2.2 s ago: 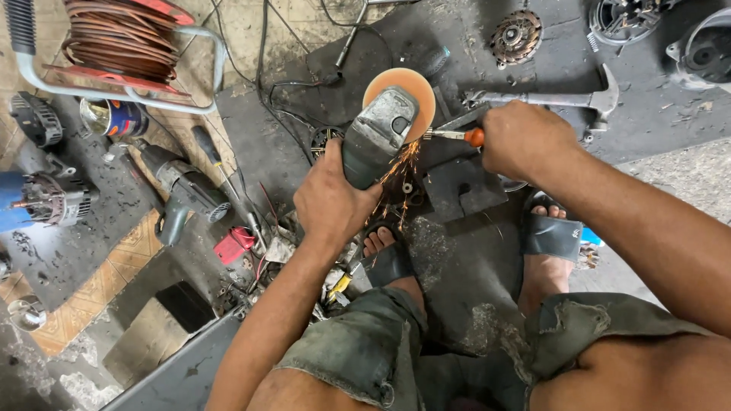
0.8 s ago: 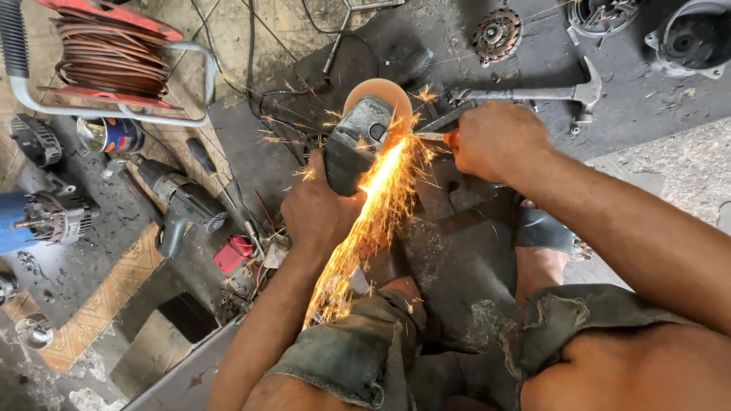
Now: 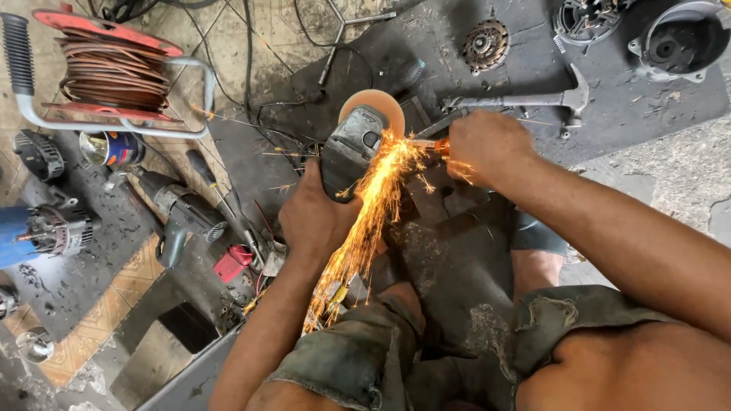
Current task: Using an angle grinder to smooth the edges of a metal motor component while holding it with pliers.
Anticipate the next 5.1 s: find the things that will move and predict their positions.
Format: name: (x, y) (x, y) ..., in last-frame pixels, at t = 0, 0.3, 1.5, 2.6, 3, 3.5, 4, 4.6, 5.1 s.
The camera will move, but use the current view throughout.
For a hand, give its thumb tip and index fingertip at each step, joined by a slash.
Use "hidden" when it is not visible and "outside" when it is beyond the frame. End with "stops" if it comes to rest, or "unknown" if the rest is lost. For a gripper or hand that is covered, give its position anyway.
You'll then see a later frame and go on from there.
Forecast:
small metal motor component: hidden hidden hidden hidden hidden hidden (402, 137) (403, 148) (395, 152)
right hand: (463, 157)/(473, 155) (461, 158)/(471, 155) (457, 160)/(467, 152) (457, 152)/(467, 152) (455, 153)/(466, 152) (451, 152)/(465, 147) (457, 155)/(475, 142) (455, 163)/(476, 150) (445, 165)/(469, 154)

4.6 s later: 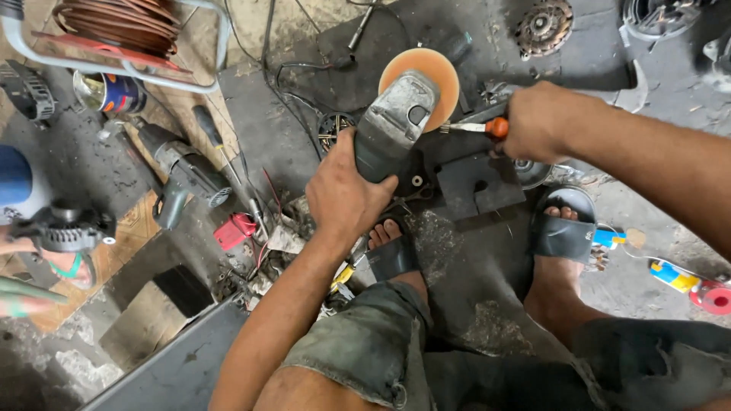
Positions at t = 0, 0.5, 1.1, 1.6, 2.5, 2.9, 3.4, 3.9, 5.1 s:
right hand: (501, 151)/(524, 140) (491, 151)/(518, 143) (484, 151)/(521, 142) (473, 144)/(512, 130) (479, 146)/(511, 134) (478, 144)/(513, 132) (481, 142)/(510, 131) stops

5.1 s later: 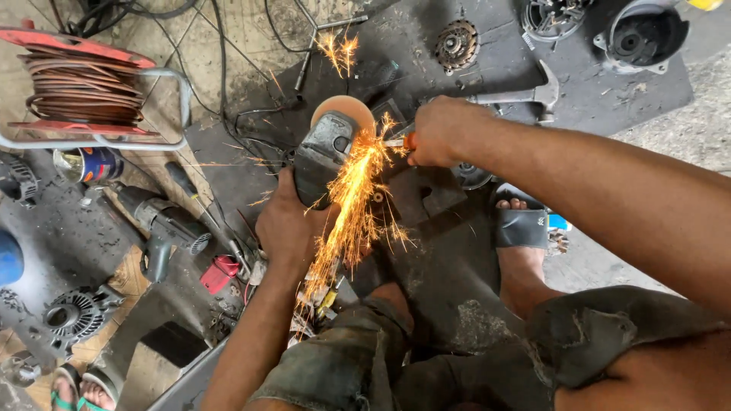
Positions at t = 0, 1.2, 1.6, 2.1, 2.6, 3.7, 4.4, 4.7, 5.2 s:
right hand: (414, 159)/(436, 145) (416, 160)/(436, 144) (412, 162)/(436, 140) (418, 163)/(448, 155) (431, 172)/(453, 167) (415, 175)/(457, 165) (416, 173)/(457, 157) (419, 172)/(457, 157) (426, 152)/(453, 153)

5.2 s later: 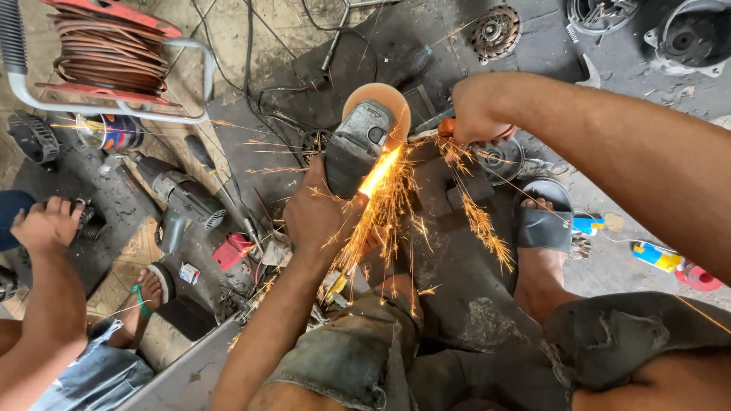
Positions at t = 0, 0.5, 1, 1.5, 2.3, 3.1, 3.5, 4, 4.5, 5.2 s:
angle grinder with orange disc: (362, 137) (357, 142) (360, 149) (360, 150) (361, 151) (366, 150) (368, 149) (350, 146) (344, 146) (351, 146)
orange-handled pliers: (440, 130) (441, 131) (441, 128) (441, 129) (441, 129) (442, 128) (441, 129) (444, 138) (448, 151) (441, 146)
left hand: (369, 197)/(325, 157) (355, 199)/(321, 169) (357, 205)/(324, 167) (359, 206)/(326, 173) (359, 207)/(329, 181) (363, 206)/(337, 176) (366, 205)/(338, 170) (354, 205)/(319, 175) (350, 206)/(314, 175) (354, 207)/(320, 171)
right hand: (464, 142)/(493, 145) (457, 163)/(491, 148) (458, 163)/(494, 148) (458, 161)/(491, 147) (454, 161)/(490, 145) (459, 153)/(485, 140) (458, 152)/(483, 135) (456, 165)/(484, 138) (452, 188)/(469, 167) (457, 174)/(473, 149)

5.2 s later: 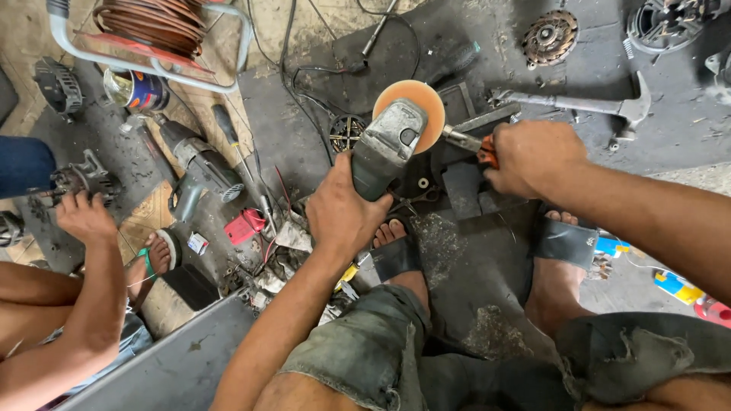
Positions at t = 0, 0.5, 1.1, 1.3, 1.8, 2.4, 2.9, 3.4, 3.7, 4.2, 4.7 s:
orange-handled pliers: (480, 146) (475, 150) (473, 152) (474, 151) (473, 151) (473, 148) (469, 138) stops
small metal motor component: (447, 130) (441, 138) (439, 141) (439, 143) (438, 140) (442, 140) (443, 137) (441, 141) (440, 143) stops
left hand: (385, 198)/(355, 157) (388, 194)/(357, 151) (388, 188)/(359, 146) (390, 188)/(361, 147) (389, 185)/(358, 142) (382, 190)/(347, 149) (384, 196)/(353, 153) (382, 192)/(351, 153) (386, 192)/(353, 153) (384, 190)/(355, 156) (389, 189)/(353, 145)
right hand: (493, 177)/(513, 154) (493, 181)/(516, 158) (494, 179)/(514, 165) (493, 178)/(513, 165) (493, 177)/(515, 163) (503, 158)/(517, 131) (490, 142)/(510, 120) (499, 126)/(511, 123) (506, 124)/(509, 122) (500, 123)/(504, 121) (499, 124)/(504, 121)

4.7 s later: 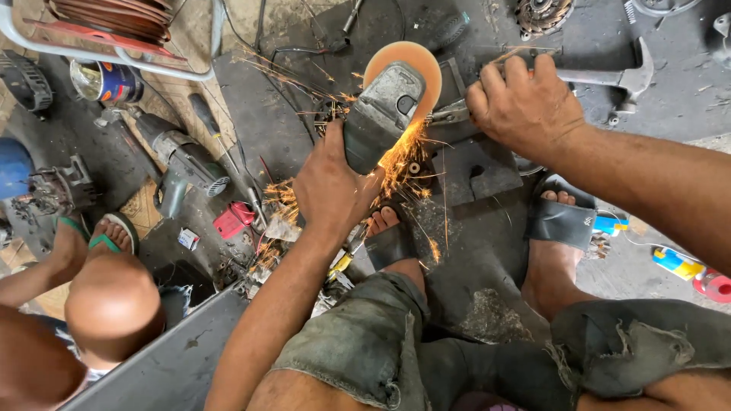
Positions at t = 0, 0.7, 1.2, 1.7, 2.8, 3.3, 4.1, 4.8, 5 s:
angle grinder with orange disc: (384, 105) (381, 114) (380, 121) (380, 123) (380, 128) (382, 123) (383, 121) (381, 120) (375, 116)
left hand: (379, 168)/(339, 122) (373, 177)/(341, 140) (375, 184)/(339, 144) (377, 187)/(339, 149) (376, 187)/(344, 154) (376, 185)/(344, 150) (384, 182)/(345, 145) (379, 182)/(343, 145) (374, 180)/(336, 141)
right hand: (494, 93)/(500, 90) (494, 87)/(497, 88) (487, 88)/(498, 86) (483, 91)/(491, 82) (480, 87)/(491, 85) (491, 83)/(492, 80) (485, 84)/(492, 80) (478, 88)/(490, 77) (477, 99)/(481, 67)

